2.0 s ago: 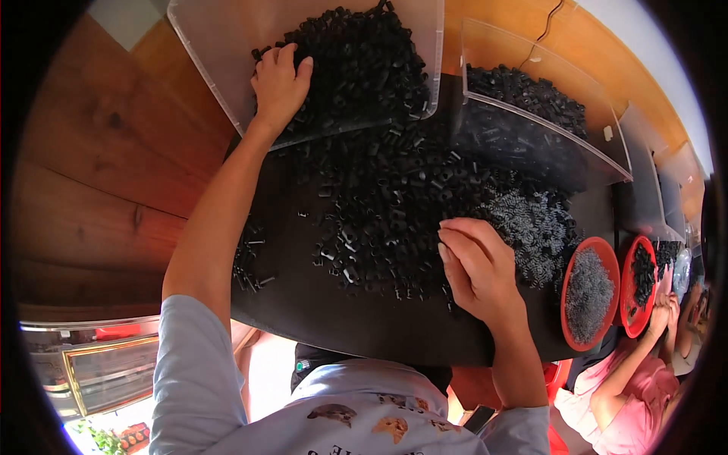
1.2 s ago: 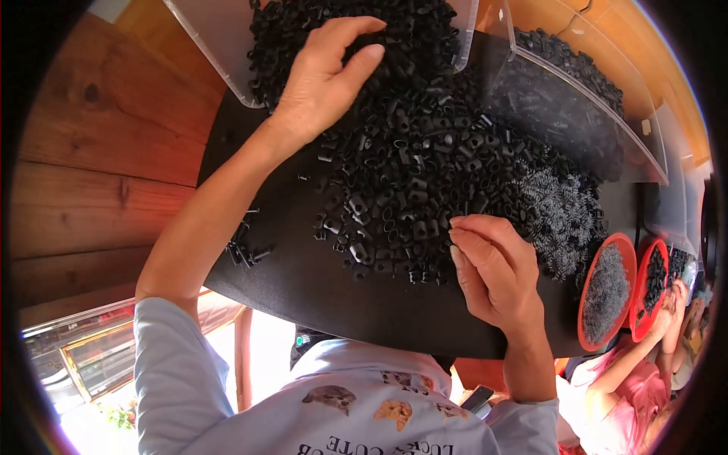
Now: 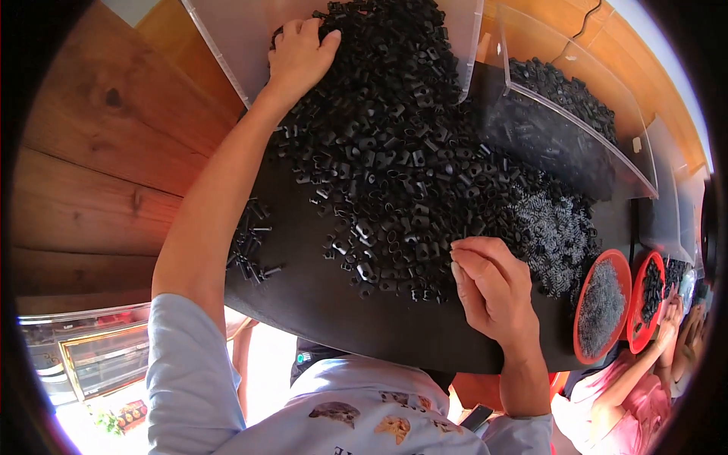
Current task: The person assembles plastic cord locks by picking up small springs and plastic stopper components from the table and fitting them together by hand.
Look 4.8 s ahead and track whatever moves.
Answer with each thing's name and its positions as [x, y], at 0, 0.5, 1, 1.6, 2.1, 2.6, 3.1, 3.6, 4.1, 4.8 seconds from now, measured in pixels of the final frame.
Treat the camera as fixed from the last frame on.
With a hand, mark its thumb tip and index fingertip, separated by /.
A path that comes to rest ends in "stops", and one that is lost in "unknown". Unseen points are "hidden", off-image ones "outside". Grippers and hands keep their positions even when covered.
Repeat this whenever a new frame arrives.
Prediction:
heap of black plastic cord lock shells: [381, 136] [388, 144] [378, 169] [378, 169] [378, 169] [378, 169] [378, 169] [378, 169] [378, 169] [385, 177]
left hand: [335, 34]/[320, 18] [364, 92]/[374, 81] [257, 130]/[251, 126] [301, 139]/[307, 137] [232, 132]/[235, 115] [252, 122]/[257, 110] [291, 143]/[294, 140] [249, 119]/[243, 125] [253, 93]/[253, 94] [357, 127]/[352, 100]

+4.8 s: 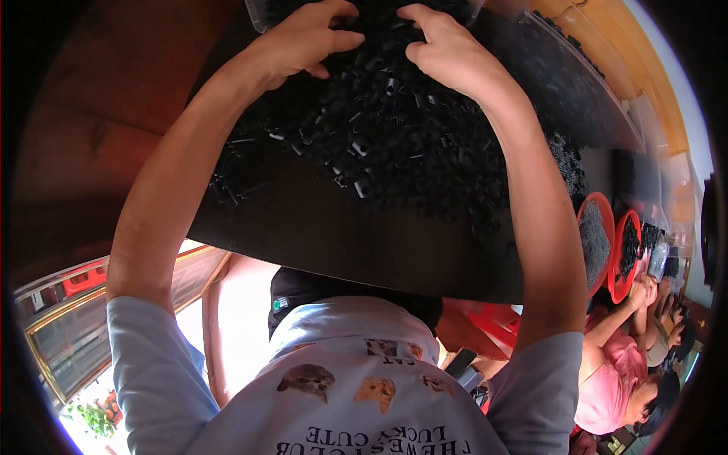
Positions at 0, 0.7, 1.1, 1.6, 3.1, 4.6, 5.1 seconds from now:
heap of black plastic cord lock shells: [381, 91] [410, 105] [404, 91] [366, 89] [391, 116] stops
black plastic cord lock shell: hidden hidden hidden hidden hidden [453, 182] [422, 260]
left hand: [362, 32]/[353, 13] [368, 175]/[402, 152] [374, 176]/[397, 135] [400, 253]/[410, 232] [392, 255]/[397, 238] [400, 305]/[409, 298] [418, 269]/[418, 256]
right hand: [426, 46]/[412, 14] [470, 191]/[477, 149] [436, 186]/[458, 153] [422, 99]/[414, 74] [456, 248]/[490, 212] [452, 184]/[453, 177] [434, 269]/[433, 259]

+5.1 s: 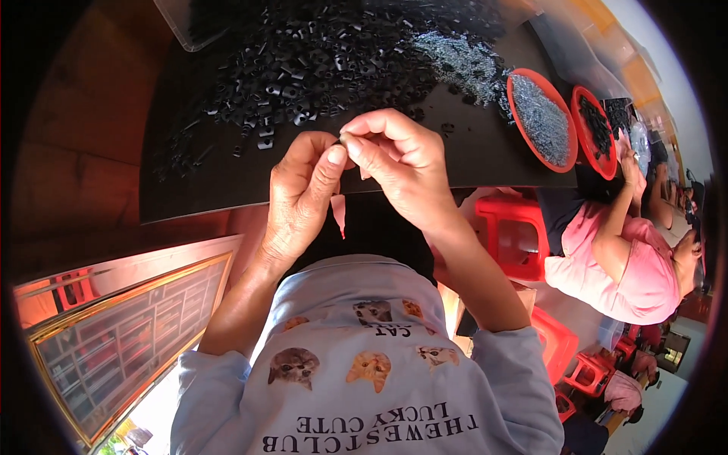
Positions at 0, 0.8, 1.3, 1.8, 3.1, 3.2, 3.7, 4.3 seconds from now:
left hand: [339, 150]/[344, 152] [343, 140]/[349, 158] [341, 141]/[348, 158] [340, 138]/[347, 157] [340, 137]/[346, 156] [352, 137]/[356, 155] [368, 130]/[370, 147] [372, 131]/[372, 146]
right hand: [349, 141]/[347, 135] [418, 74]/[402, 64] [460, 84]/[450, 78] [449, 88]/[444, 84] [434, 81]/[441, 85] [437, 79]/[436, 85] [438, 84]/[438, 85] [445, 73]/[456, 78]

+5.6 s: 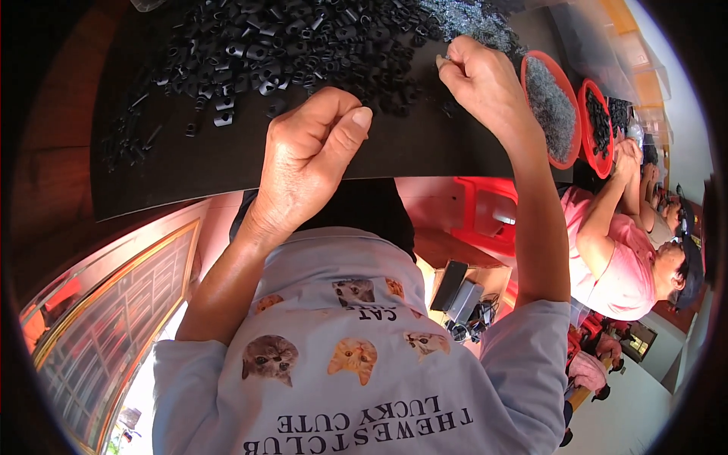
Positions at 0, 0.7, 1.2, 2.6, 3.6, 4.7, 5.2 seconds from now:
small tangle of metal springs: [439, 59] [446, 57] [452, 71] [461, 38] [465, 55] [460, 49] [463, 42]
left hand: [365, 112]/[357, 127] [347, 107]/[331, 103] [385, 127]/[414, 80] [451, 48]/[442, 51] [453, 66]/[447, 55] [449, 47]/[453, 40] [455, 39]/[455, 35]
right hand: [442, 59]/[462, 66] [448, 56]/[457, 66] [456, 65]/[457, 69] [476, 32]/[455, 65] [470, 51]/[459, 69] [462, 59]/[460, 59] [472, 38]/[458, 56]

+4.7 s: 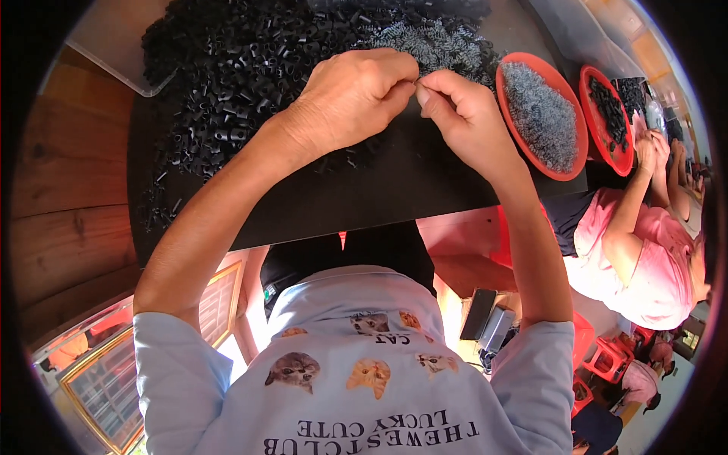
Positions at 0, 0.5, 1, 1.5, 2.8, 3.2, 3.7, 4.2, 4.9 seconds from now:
small tangle of metal springs: [416, 83] [414, 76] [406, 80] [417, 64] hidden hidden hidden hidden hidden
left hand: [404, 85]/[406, 76] [404, 75]/[404, 71] [400, 71]/[394, 81] [405, 70]/[405, 68] [364, 80]/[359, 72] [338, 110]/[334, 104] [346, 240]/[344, 233] [330, 230]/[329, 230] [328, 229]/[326, 229]
right hand: [420, 93]/[421, 92] [420, 70]/[417, 90] [416, 80]/[417, 80] [431, 50]/[413, 89] [419, 76]/[411, 66] [426, 83]/[417, 63] [404, 94]/[397, 82] [381, 148]/[372, 131] [384, 124]/[386, 116]

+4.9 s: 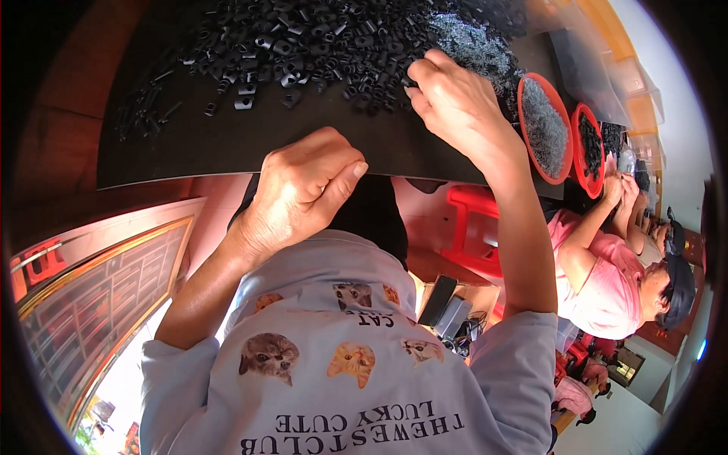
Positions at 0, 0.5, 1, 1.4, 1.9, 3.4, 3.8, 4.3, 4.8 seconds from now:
black plastic cord lock shell: hidden hidden [374, 88] [371, 98] [369, 116] [329, 93] [345, 105] [353, 110] [356, 104]
small metal spring: hidden hidden hidden hidden [445, 99] hidden [385, 90] [361, 95] [362, 99]
left hand: [361, 166]/[355, 167] [357, 154]/[351, 153] [367, 87]/[378, 117] [361, 100]/[374, 110] [362, 120]/[367, 128] [314, 92]/[335, 95] [332, 105]/[351, 110] [341, 109]/[357, 119] [345, 107]/[358, 119]
right hand: [422, 90]/[426, 84] [424, 85]/[430, 78] [403, 108]/[386, 84] [415, 121]/[408, 90] [460, 99]/[461, 96] [377, 130]/[381, 118] [387, 86]/[384, 81] [375, 107]/[371, 98] [443, 95]/[440, 80]

